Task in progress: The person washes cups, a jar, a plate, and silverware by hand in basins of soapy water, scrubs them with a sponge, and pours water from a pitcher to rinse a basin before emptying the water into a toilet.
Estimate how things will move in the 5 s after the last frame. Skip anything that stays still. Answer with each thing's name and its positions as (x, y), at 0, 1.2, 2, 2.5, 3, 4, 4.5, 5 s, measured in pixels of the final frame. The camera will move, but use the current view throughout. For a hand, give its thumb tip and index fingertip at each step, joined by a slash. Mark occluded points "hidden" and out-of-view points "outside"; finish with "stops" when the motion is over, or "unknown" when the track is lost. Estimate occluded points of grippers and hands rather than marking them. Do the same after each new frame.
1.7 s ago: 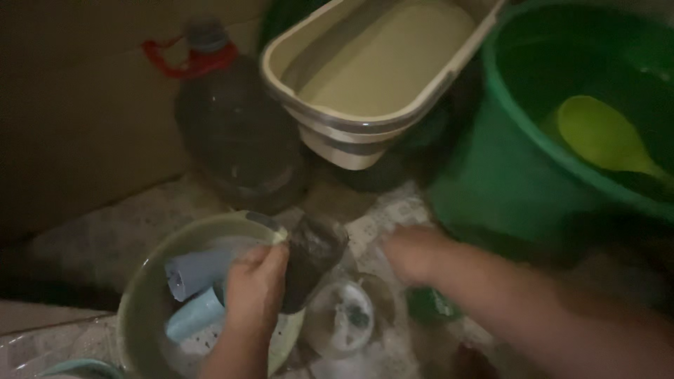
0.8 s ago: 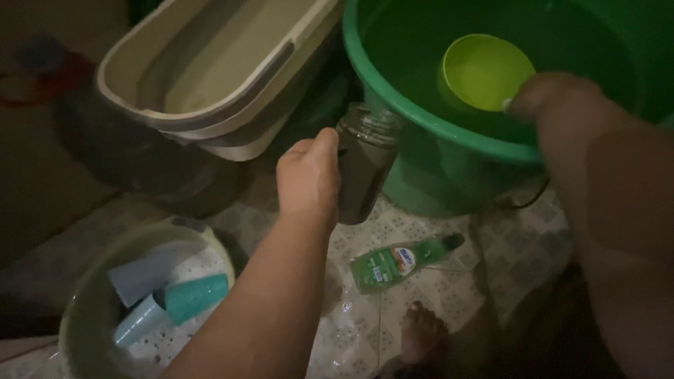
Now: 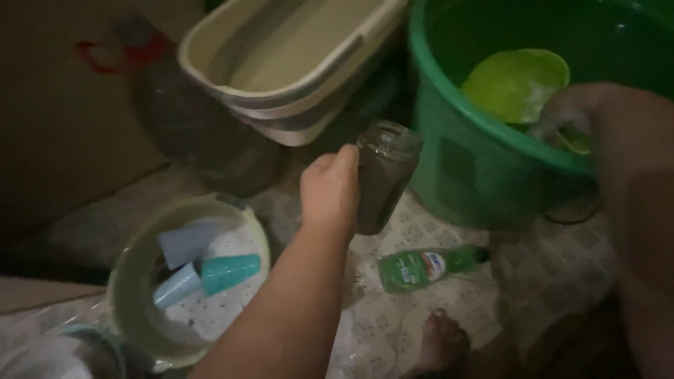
dark glass jar mug with handle: (381, 177) (125, 305) (59, 324) (177, 184) (357, 107) (64, 199) (97, 297) (136, 286)
lime green water dipper: (518, 87) (41, 200) (20, 242) (85, 52) (545, 85) outside outside outside
left hand: (349, 151)/(357, 169) (82, 317)/(98, 324) (128, 256)/(114, 261) (126, 156)/(141, 159) (320, 73)/(330, 87) outside (40, 300)/(67, 292) (100, 278)/(108, 281)
right hand: (515, 133)/(533, 121) (123, 231)/(136, 238) (151, 251)/(145, 228) (217, 119)/(237, 99) (554, 63)/(572, 50) (141, 94)/(143, 115) (131, 228)/(149, 219) (153, 266)/(138, 233)

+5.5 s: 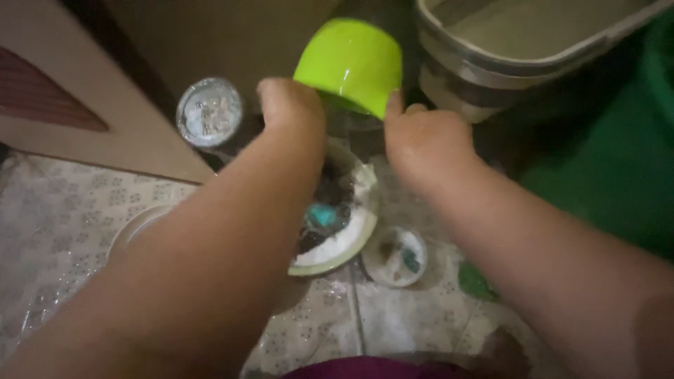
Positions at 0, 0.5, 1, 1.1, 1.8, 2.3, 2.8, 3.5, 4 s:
dark glass jar mug with handle: (226, 116) (582, 78) (622, 84) (521, 109) (315, 220) (330, 213) (326, 224) (305, 254) (291, 216)
lime green water dipper: (351, 65) outside outside outside hidden hidden hidden hidden hidden
yellow sponge with green scrubber: (400, 256) (400, 256) (400, 256) (400, 256) (405, 253) (404, 251) (384, 199) (360, 236) (340, 207)
left hand: (306, 122)/(299, 110) (636, 3)/outside (649, 23)/(595, 20) (528, 69)/(488, 67) (302, 214)/(302, 225) (316, 207)/(316, 217) (291, 211)/(298, 219) (275, 227)/(271, 243) (263, 191)/(263, 204)
right hand: (408, 136)/(399, 95) outside (666, 75)/outside (552, 108)/(569, 64) (389, 262)/(387, 264) (387, 244)/(392, 233) (382, 195)/(359, 179) (370, 276)/(360, 240) (353, 248)/(345, 184)

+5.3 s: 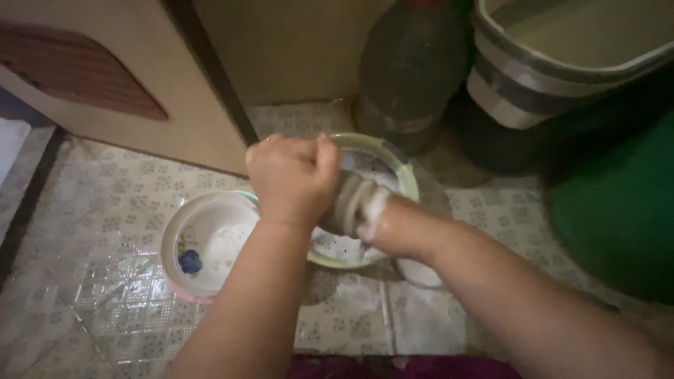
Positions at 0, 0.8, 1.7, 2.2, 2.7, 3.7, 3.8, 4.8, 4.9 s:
dark glass jar mug with handle: (342, 202) (339, 157) (326, 152) (327, 142) (268, 155) (265, 186) (303, 198) (317, 197) (321, 185)
yellow sponge with green scrubber: (360, 207) (379, 103) (330, 133) (371, 134) (362, 172) (367, 170) (369, 165) (348, 184) (345, 172)
left hand: (328, 137)/(323, 165) (344, 137)/(310, 148) (349, 164)/(357, 161) (273, 148)/(300, 153) (230, 174)/(254, 178) (237, 201)/(238, 189) (259, 196)/(275, 192) (293, 171)/(299, 184) (297, 168)/(298, 186)
right hand: (353, 216)/(351, 211) (396, 108)/(385, 100) (317, 140)/(335, 111) (356, 120)/(331, 119) (354, 151)/(351, 151) (366, 158)/(363, 156) (373, 153)/(367, 150) (351, 204)/(352, 177) (344, 192)/(334, 164)

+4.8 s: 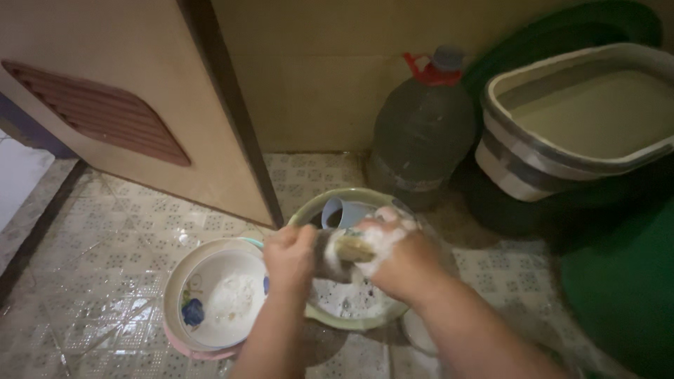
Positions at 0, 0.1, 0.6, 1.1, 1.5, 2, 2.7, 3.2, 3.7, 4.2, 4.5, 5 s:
dark glass jar mug with handle: (329, 256) (333, 245) (319, 247) (288, 204) (315, 224) (326, 250) (323, 242) (270, 246) (214, 290) (224, 294) stops
yellow sponge with green scrubber: (360, 247) (358, 236) (342, 248) (347, 281) (359, 236) (347, 240) (394, 207) (341, 279) (325, 281) (351, 281) (385, 272) (450, 320)
teal plastic cup: (364, 256) (364, 256) (364, 256) (364, 256) (364, 256) (364, 256) (364, 256) (364, 256) (364, 256) (364, 256) (364, 256) (394, 244)
left hand: (307, 229)/(312, 242) (312, 227)/(311, 244) (295, 214)/(291, 232) (339, 206)/(324, 234) (290, 197)/(283, 219) (300, 208)/(302, 224) (272, 213)/(284, 229) (203, 246)/(230, 247) (179, 279)/(194, 288) (205, 279)/(166, 283) (292, 261)/(283, 235) (373, 280)/(377, 243)
right hand: (362, 267)/(364, 240) (356, 255)/(348, 228) (351, 258)/(335, 239) (332, 274)/(313, 249) (351, 219)/(335, 224) (347, 244)/(349, 213) (378, 167)/(379, 155) (326, 238)/(323, 243) (318, 243)/(329, 250) (341, 239)/(347, 249) (382, 235)/(382, 244) (441, 284)/(437, 310)

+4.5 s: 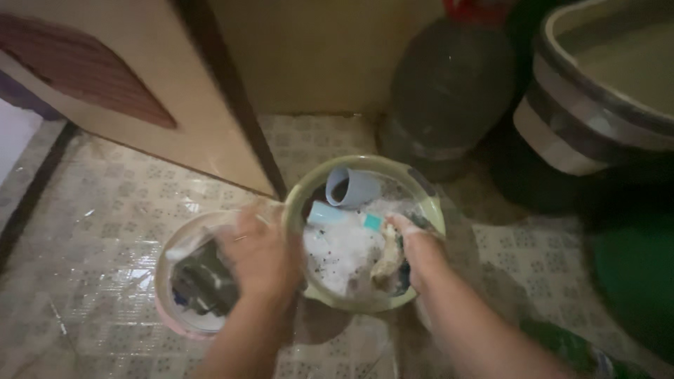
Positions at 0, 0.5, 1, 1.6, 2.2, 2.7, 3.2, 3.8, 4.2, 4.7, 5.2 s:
yellow sponge with green scrubber: (393, 256) (461, 304) (449, 285) (467, 251) (487, 234) (506, 271) (417, 272) (404, 294) (393, 270) (390, 254) (446, 202)
teal plastic cup: (372, 222) (403, 227) (386, 239) (427, 206) (510, 349) outside (402, 375) (415, 323) (358, 287) (399, 287) (456, 310)
left hand: (287, 243)/(277, 214) (378, 261)/(383, 221) (383, 267)/(372, 247) (412, 220)/(370, 178) (453, 232)/(434, 194) (365, 267)/(401, 263) (356, 263)/(348, 241) (368, 240)/(385, 243) (350, 238)/(337, 240) (402, 259)/(399, 240) (453, 253)/(438, 228)
right hand: (391, 215)/(391, 224) (454, 266)/(447, 293) (439, 286)/(442, 291) (486, 241)/(478, 220) (464, 240)/(504, 198) (458, 291)/(506, 239) (401, 310)/(397, 292) (384, 300)/(372, 289) (382, 293)/(374, 273) (377, 274)/(411, 226) (425, 238)/(445, 209)

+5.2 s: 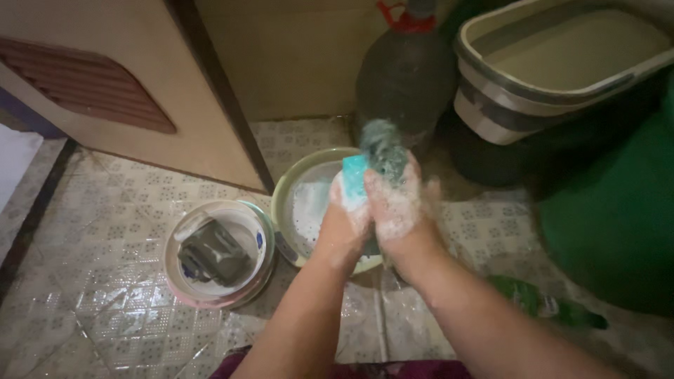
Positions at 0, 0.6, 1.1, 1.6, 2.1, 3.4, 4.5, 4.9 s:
yellow sponge with green scrubber: (385, 155) (389, 161) (400, 188) (322, 255) (309, 278) (424, 246) (396, 177) (410, 219)
teal plastic cup: (357, 181) (366, 208) (371, 232) (297, 287) (273, 294) hidden (284, 280) (284, 280)
lavender-blue plastic cup: (349, 179) (349, 179) (349, 179) (349, 179) (349, 179) (373, 174) (405, 214) (402, 231)
left hand: (386, 184)/(379, 172) (331, 185)/(379, 200) (395, 256)/(370, 209) (286, 263)/(300, 269) (266, 295)/(273, 300) (363, 206)/(370, 164) (402, 199)/(399, 186) (426, 247)/(381, 177)
right hand: (371, 182)/(387, 162) (385, 165)/(375, 167) (382, 183)/(378, 175) (309, 285)/(307, 248) (284, 266)/(306, 255) (402, 242)/(413, 238) (387, 181)/(388, 152) (407, 229)/(391, 222)

